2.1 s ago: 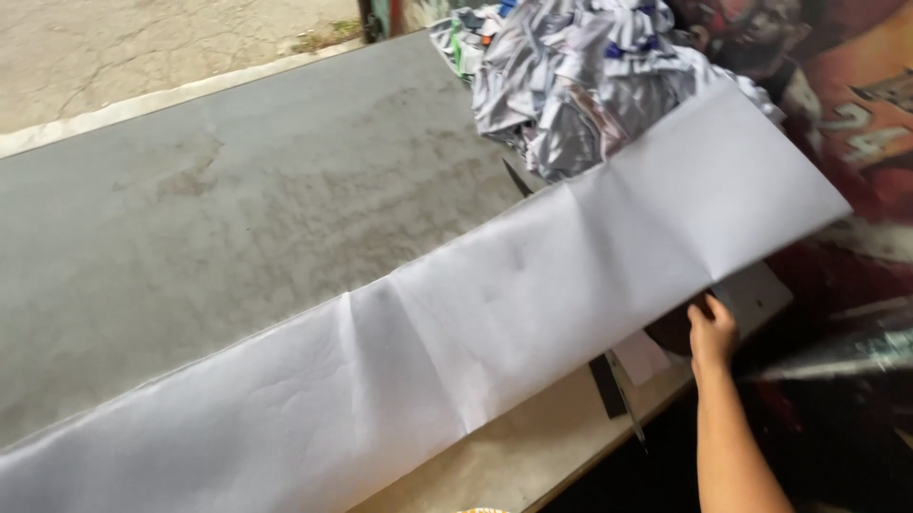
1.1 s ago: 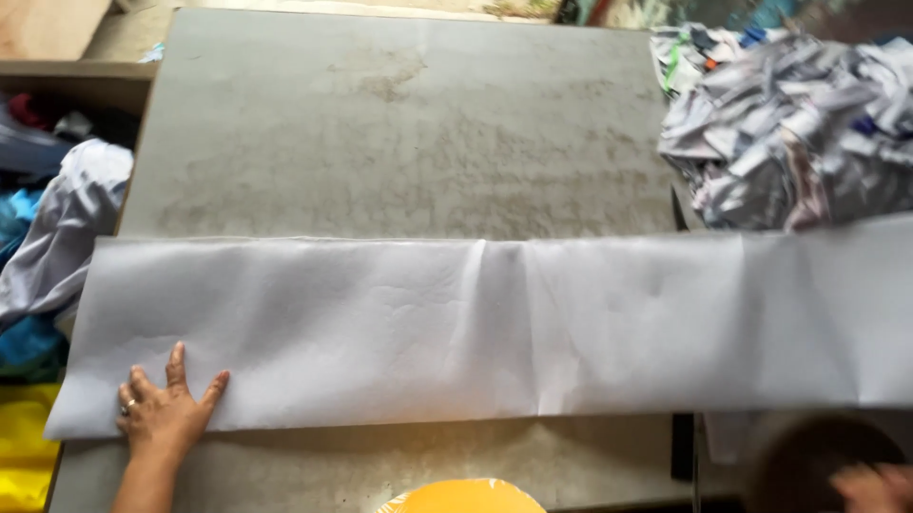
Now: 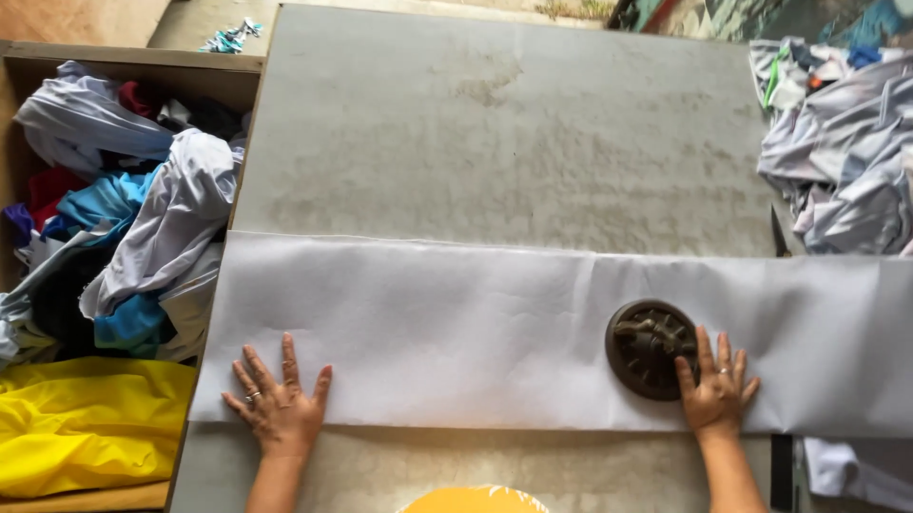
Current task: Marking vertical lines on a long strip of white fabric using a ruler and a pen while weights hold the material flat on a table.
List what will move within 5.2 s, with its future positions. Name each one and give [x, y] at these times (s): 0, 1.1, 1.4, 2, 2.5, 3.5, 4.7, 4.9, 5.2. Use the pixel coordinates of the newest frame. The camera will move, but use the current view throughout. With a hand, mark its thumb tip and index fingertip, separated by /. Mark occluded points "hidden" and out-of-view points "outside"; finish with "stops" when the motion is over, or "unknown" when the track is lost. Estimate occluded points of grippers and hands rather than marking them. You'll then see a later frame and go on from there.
long white fabric strip: [578, 342] [601, 347] stops
round metal weight with cloth handle: [653, 349] [640, 354] [591, 360] [428, 390] [381, 396] [253, 402] [413, 401] [483, 404] [559, 407]
left hand: [327, 375]/[284, 337] [361, 362]/[324, 323] [355, 362]/[314, 325] [332, 362]/[303, 325] [349, 320]/[393, 307] [329, 306]/[393, 302] [320, 298]/[392, 290] [352, 336]/[385, 302] [393, 390]/[391, 338]
right hand: [677, 364]/[700, 331] [694, 327]/[686, 325] [651, 332]/[644, 331] [431, 386]/[439, 388] [419, 390]/[426, 397] [249, 416]/[246, 428] [438, 403]/[438, 414] [503, 396]/[503, 403] [541, 398]/[539, 402]

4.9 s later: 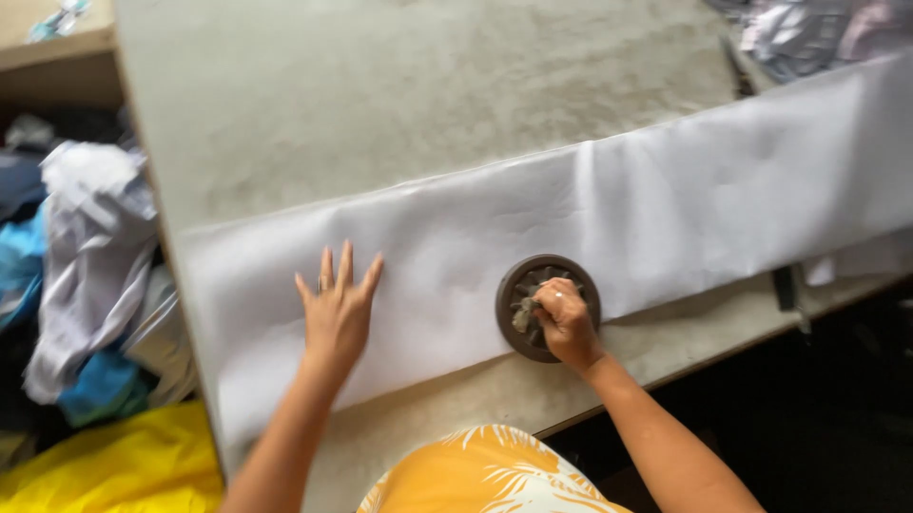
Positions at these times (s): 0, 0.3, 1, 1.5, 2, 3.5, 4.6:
round metal weight with cloth handle: [548, 308] [581, 298] [704, 244] [644, 261] [596, 186] [427, 208] [289, 256]
left hand: [361, 301]/[382, 254] [424, 336]/[404, 288] [427, 330]/[411, 279] [551, 318]/[549, 267] [554, 318]/[538, 261] [556, 320]/[544, 271] unknown
right hand: [534, 303]/[536, 309] [569, 292]/[568, 296] [705, 226]/[699, 244] [645, 250]/[640, 259] [587, 176]/[588, 190] [421, 204]/[424, 215] [265, 270]/[284, 269]

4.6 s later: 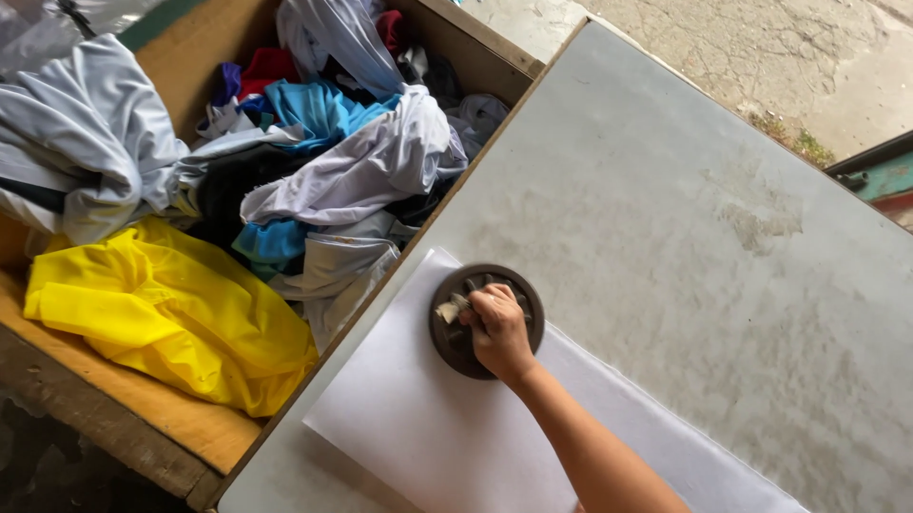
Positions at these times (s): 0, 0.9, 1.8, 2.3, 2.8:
round metal weight with cloth handle: [486, 321] [559, 390] outside outside outside
right hand: [461, 309]/[473, 324] [543, 376]/[548, 400] outside outside outside

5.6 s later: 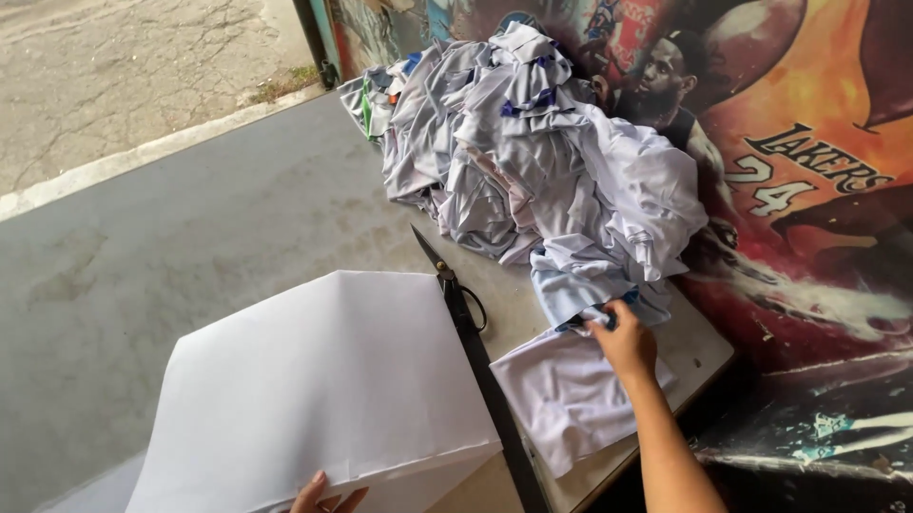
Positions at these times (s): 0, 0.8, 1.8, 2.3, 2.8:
long white fabric strip: [321, 399] [318, 399] [277, 438] [355, 433] [353, 447]
blue and white fabric scrap: [582, 282] [560, 243] [441, 247] stops
left hand: [323, 472]/[330, 476] [328, 469]/[324, 498] [371, 393]/[381, 388] [453, 419]/[453, 362] outside
right hand: [587, 325]/[603, 313] [536, 172]/[545, 175] unknown

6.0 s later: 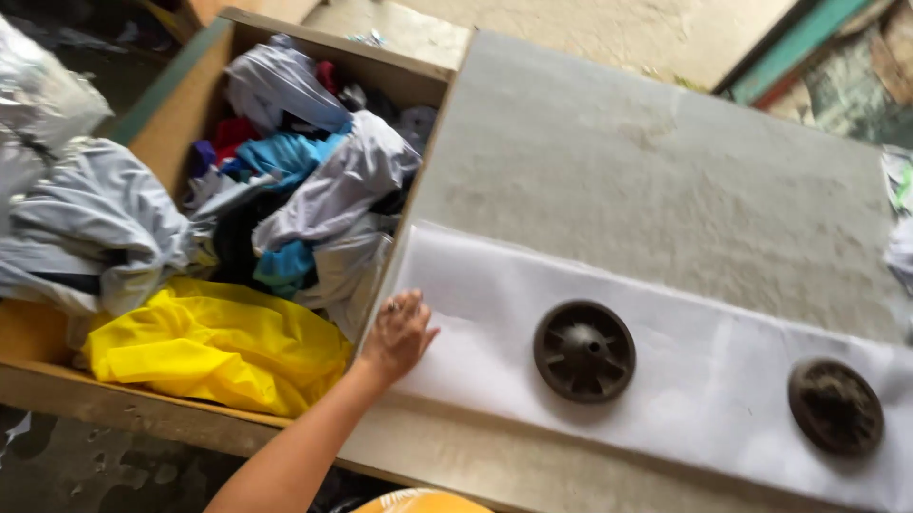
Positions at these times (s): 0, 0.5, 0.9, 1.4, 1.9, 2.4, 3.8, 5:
metal ruler: hidden outside [687, 480] [479, 326] [439, 318] [421, 308] stops
white pen: hidden outside outside [437, 434] [413, 359] [396, 363] [389, 389] [465, 362]
left hand: [435, 333]/[424, 311] [447, 327]/[438, 287] [444, 319]/[446, 282] [425, 313]/[430, 274] [404, 337]/[420, 270] [400, 334]/[421, 272] [399, 335]/[417, 268] [396, 355]/[420, 271]

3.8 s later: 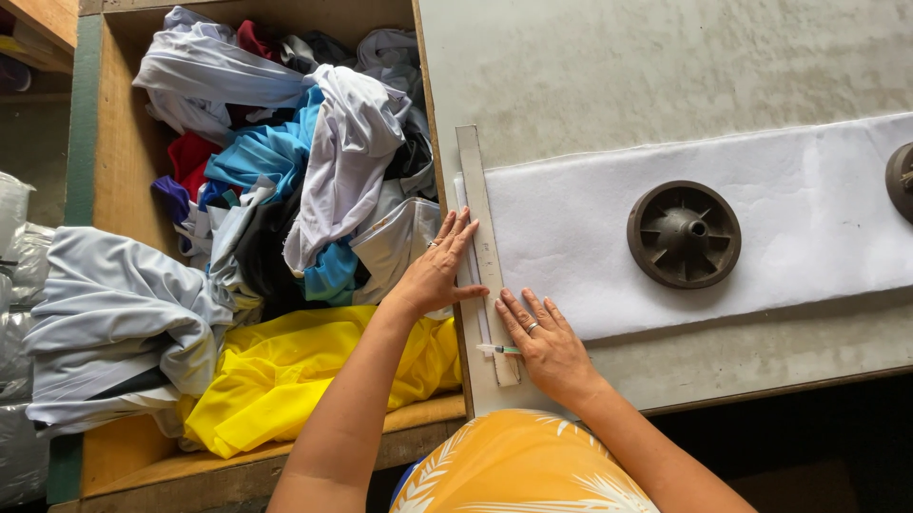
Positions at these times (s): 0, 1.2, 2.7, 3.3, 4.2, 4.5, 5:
metal ruler: [486, 256] [486, 254] [485, 255] [485, 258] [487, 244] [495, 247] [501, 236]
white pen: [505, 351] [587, 299] [562, 380] [536, 319] [476, 143] [469, 211] [490, 286]
left hand: [490, 295]/[475, 220] [496, 316]/[478, 222] [496, 321]/[484, 214] [497, 324]/[482, 217] [504, 306]/[488, 227] [508, 295]/[497, 222] [485, 301]/[474, 264]
right hand: [505, 354]/[498, 306] [568, 295]/[553, 276] [526, 372]/[523, 373] [519, 325]/[521, 335] [461, 165]/[460, 162] [462, 222]/[466, 212] [491, 307]/[491, 308]

